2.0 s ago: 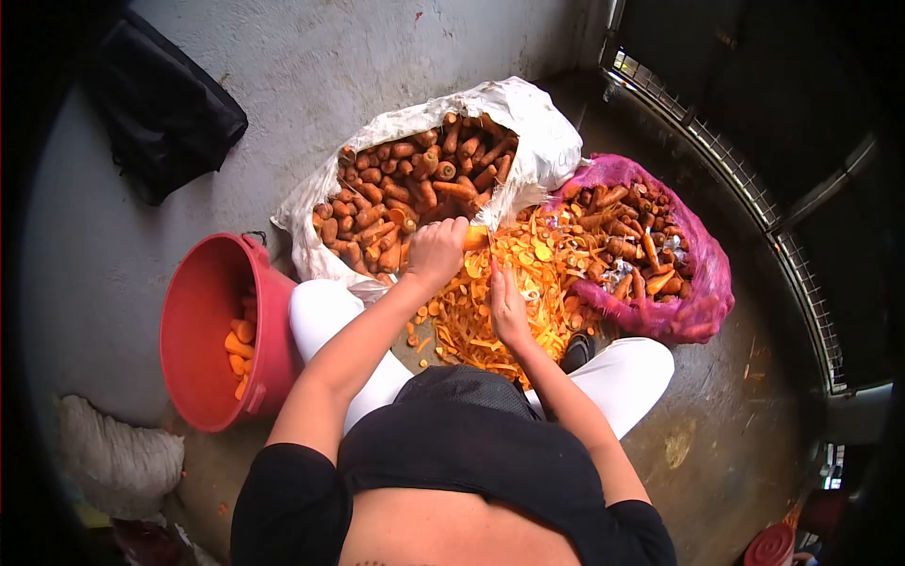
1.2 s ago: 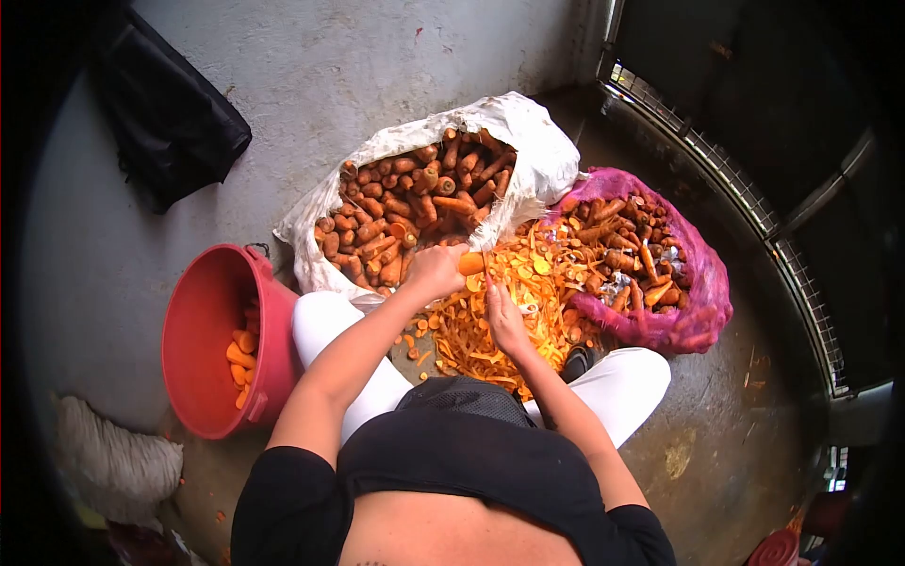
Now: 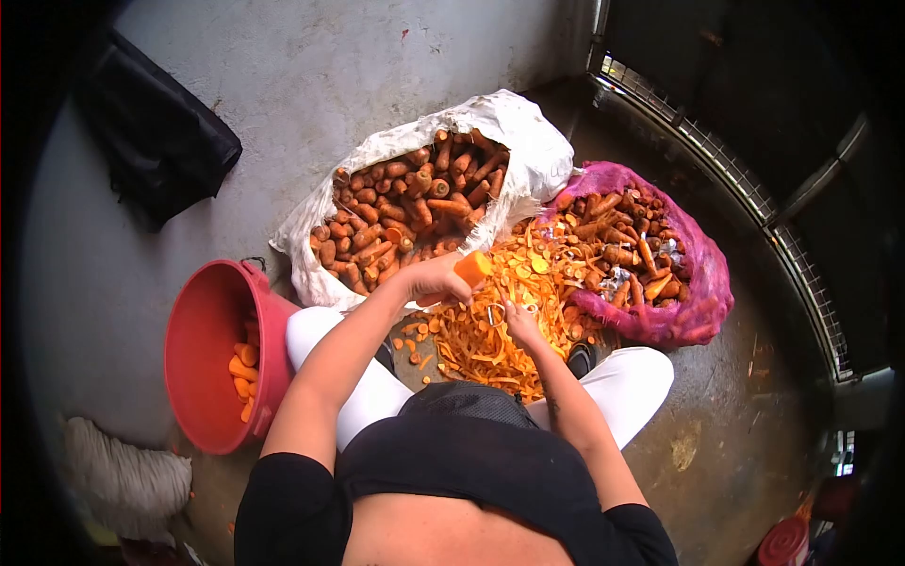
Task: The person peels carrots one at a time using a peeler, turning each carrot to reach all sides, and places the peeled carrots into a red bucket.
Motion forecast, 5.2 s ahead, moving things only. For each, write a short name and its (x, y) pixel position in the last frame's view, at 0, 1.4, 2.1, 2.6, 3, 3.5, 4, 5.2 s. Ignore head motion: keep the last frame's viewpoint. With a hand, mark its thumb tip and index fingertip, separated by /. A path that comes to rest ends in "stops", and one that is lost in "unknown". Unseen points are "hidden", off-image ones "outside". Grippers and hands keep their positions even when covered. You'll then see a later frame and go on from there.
peeled carrot: (465, 273) (476, 257) (445, 282) (312, 256) (192, 283) hidden hidden hidden
large thick carrot: hidden hidden hidden (420, 289) (420, 289) (420, 289) (419, 288) (469, 243)
knife with pink-red handle: (505, 297) (498, 283) (508, 284) (503, 294) (495, 308) (473, 306) (435, 281) (480, 230)
left hand: (471, 302)/(473, 287) (484, 258)/(476, 245) (424, 245)/(459, 260) (282, 229)/(302, 229) (198, 269)/(185, 271) (365, 239)/(361, 231) (370, 233)/(362, 230) (414, 190)/(436, 203)
right hand: (505, 299)/(507, 311) (499, 290)/(495, 287) (510, 282)/(502, 302) (501, 294)/(498, 312) (486, 302)/(491, 312) (458, 312)/(469, 315) (425, 291)/(438, 282) (450, 236)/(458, 219)

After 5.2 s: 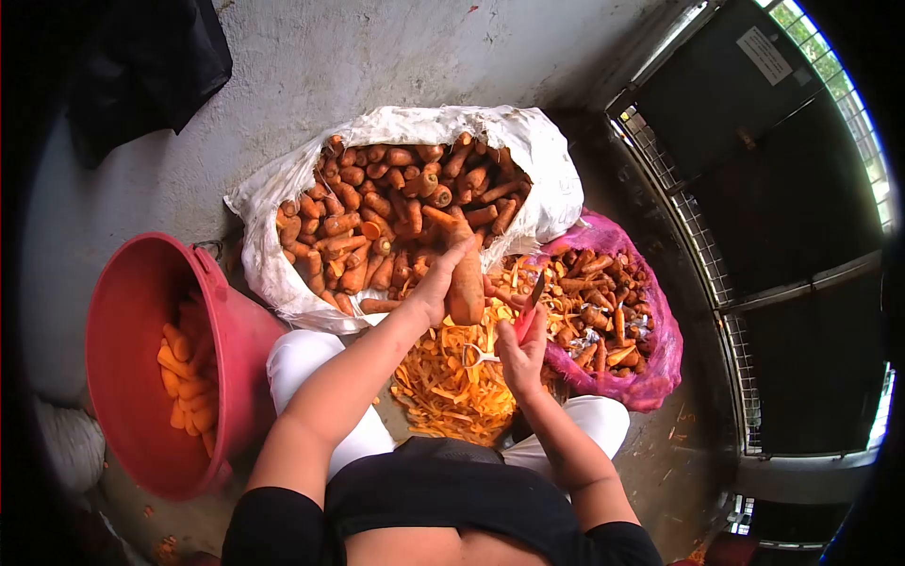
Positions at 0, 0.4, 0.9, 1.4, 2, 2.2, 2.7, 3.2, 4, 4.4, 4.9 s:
large thick carrot: (464, 276) (468, 291) (458, 287) (461, 286) (427, 280) (426, 289) (439, 288) (449, 273) (440, 325) (438, 335) (441, 343)
knife with pink-red handle: (529, 310) (546, 312) (515, 307) (508, 309) (504, 334) (493, 327) (515, 330) stops
metal Y-shaped peeler: (479, 355) (479, 355) (479, 355) (479, 355) (479, 355) (479, 355) (489, 345) (490, 325) (524, 319) (510, 341) (514, 346)
left hand: (470, 238)/(485, 258) (508, 319)/(492, 288) (477, 306)/(470, 282) (476, 304)/(470, 279) (466, 232)/(466, 253) (463, 237)/(466, 260) (446, 240)/(463, 262) (461, 226)/(481, 250) (488, 291)/(505, 305) (488, 300)/(504, 312) (491, 303)/(507, 318)
right hand: (504, 317)/(517, 298) (547, 323)/(530, 325) (520, 322)/(504, 335) (510, 321)/(492, 323) (498, 340)/(507, 343) (496, 335)/(507, 322) (479, 362)/(488, 350) (498, 330)/(502, 327) (529, 288)/(533, 309) (517, 307)/(527, 326) (519, 313)/(528, 330)

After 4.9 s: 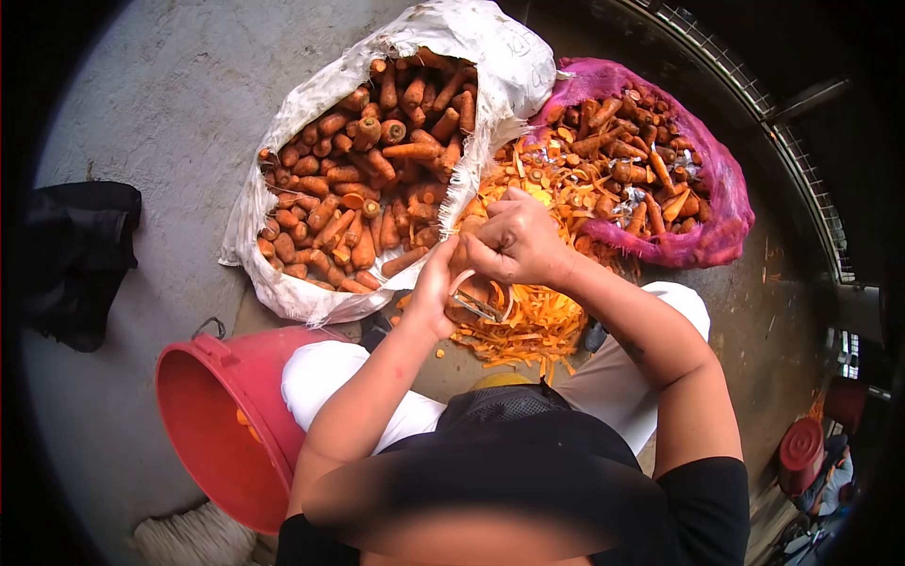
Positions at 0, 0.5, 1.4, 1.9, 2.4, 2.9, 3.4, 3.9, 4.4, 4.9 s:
metal Y-shaped peeler: (481, 287) (491, 261) (491, 252) (488, 278) (504, 230) (499, 219) (487, 279) (529, 191) (474, 286) (503, 227)
left hand: (453, 234)/(482, 241) (455, 243)/(488, 249) (438, 228)/(470, 234) (448, 229)/(479, 237) (456, 245)/(485, 253) (435, 228)/(467, 235) (456, 229)/(486, 235) (449, 253)/(486, 260) (438, 237)/(466, 238) (455, 252)/(487, 258)
right hand: (469, 242)/(496, 255) (481, 220)/(489, 233) (483, 202)/(502, 222) (479, 230)/(502, 250) (498, 190)/(508, 212) (500, 174)/(507, 203) (477, 233)/(503, 253) (529, 157)/(538, 182) (464, 237)/(491, 254) (500, 184)/(508, 203)

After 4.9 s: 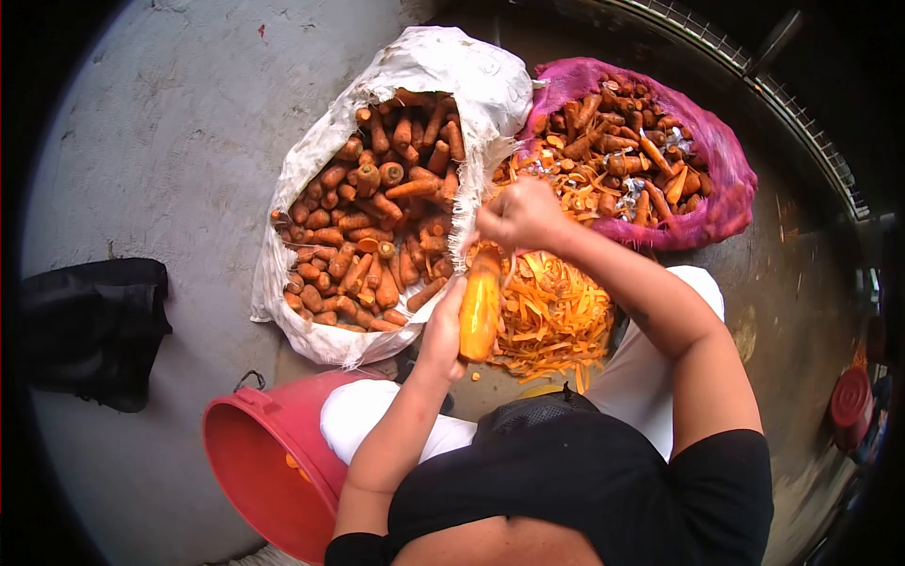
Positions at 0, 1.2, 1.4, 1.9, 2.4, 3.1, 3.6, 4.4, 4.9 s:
large thick carrot: (479, 303) (466, 289) (466, 291) (464, 291) (460, 299) (465, 290) (482, 313) (476, 289) (474, 306)
metal Y-shaped peeler: (489, 250) (478, 313) (478, 314) (475, 313) (503, 202) (477, 312) (520, 210) (477, 313) (521, 201)
left hand: (456, 280)/(487, 281) (447, 267)/(473, 264) (449, 270)/(473, 266) (440, 269)/(469, 264) (438, 272)/(475, 271) (449, 266)/(474, 263) (459, 283)/(497, 282) (453, 265)/(481, 261) (451, 275)/(493, 281)
right hand: (484, 210)/(497, 226) (469, 270)/(497, 280) (466, 272)/(495, 280) (458, 270)/(487, 280) (509, 169)/(516, 189) (465, 269)/(497, 279) (516, 179)/(534, 197) (465, 269)/(495, 278) (525, 164)/(542, 184)

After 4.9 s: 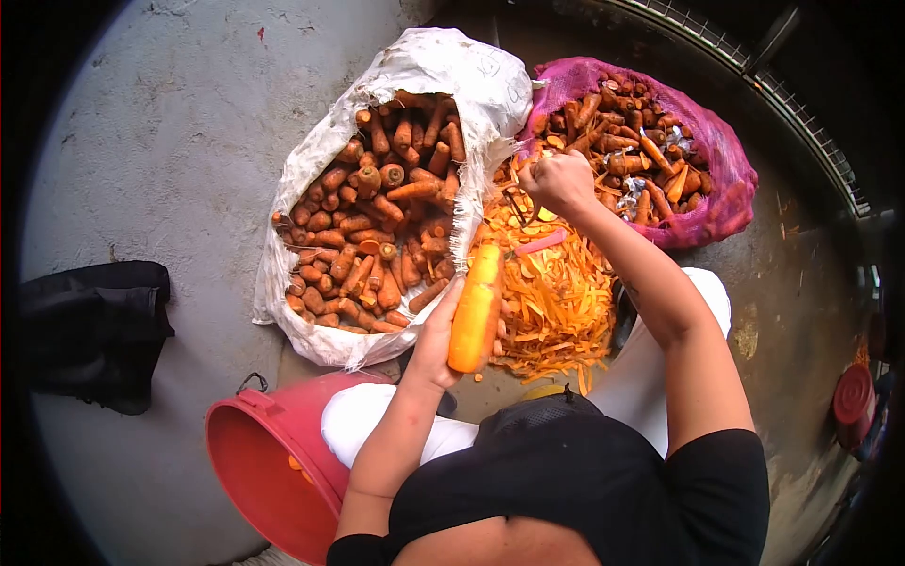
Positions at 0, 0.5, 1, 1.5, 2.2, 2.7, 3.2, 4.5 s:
large thick carrot: (475, 307) (470, 289) (471, 287) (462, 287) (479, 304) (464, 292) (475, 296) (472, 305)
metal Y-shaped peeler: (522, 201) (478, 316) (482, 299) (488, 236) (491, 257) (478, 277) (483, 317) (518, 204)
left hand: (452, 276)/(494, 281) (450, 265)/(478, 265) (453, 262)/(480, 260) (436, 264)/(469, 262) (455, 273)/(487, 276) (433, 266)/(468, 262) (455, 267)/(486, 265) (449, 275)/(485, 279)
right hand: (526, 164)/(542, 184) (465, 271)/(495, 282) (469, 251)/(496, 265) (485, 193)/(497, 218) (483, 213)/(504, 234) (472, 228)/(493, 250) (468, 271)/(500, 282) (515, 168)/(534, 186)

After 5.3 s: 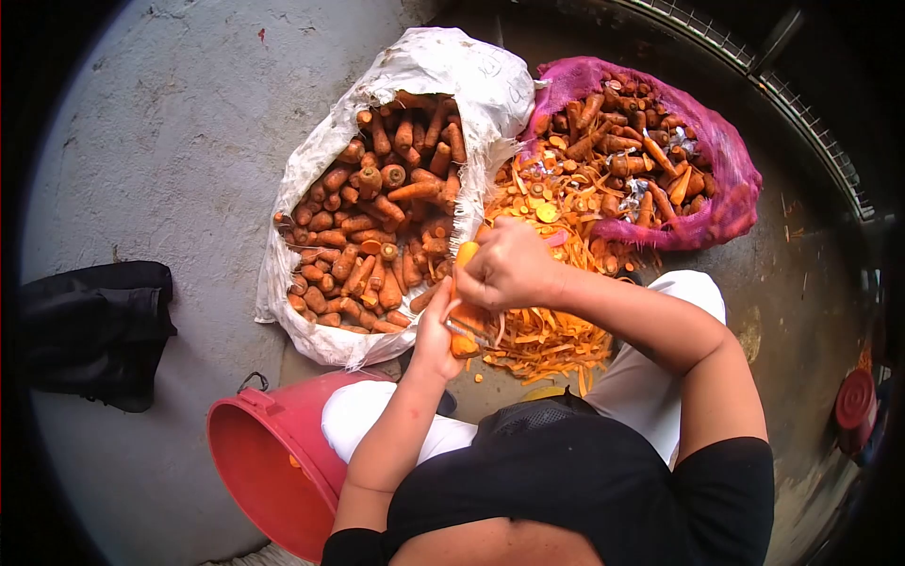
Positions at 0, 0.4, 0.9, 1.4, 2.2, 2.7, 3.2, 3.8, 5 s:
large thick carrot: (467, 299) (460, 309) (468, 301) (473, 314) (476, 310) (461, 300) (483, 322) (473, 300) (483, 318)
metal Y-shaped peeler: (474, 317) (503, 201) (473, 324) (526, 194) (497, 247) (473, 314) (516, 205) (477, 320) (519, 206)
left hand: (445, 278)/(475, 279) (438, 281)/(475, 286) (445, 276)/(477, 274) (452, 286)/(491, 287) (452, 282)/(489, 291) (438, 273)/(473, 277) (467, 286)/(506, 305) (451, 273)/(483, 275) (462, 292)/(500, 299)
right hand: (462, 267)/(492, 280) (510, 165)/(528, 189) (462, 284)/(490, 293) (531, 159)/(546, 182) (495, 202)/(514, 223) (461, 270)/(490, 282) (514, 171)/(533, 187) (469, 271)/(494, 280) (520, 167)/(541, 192)

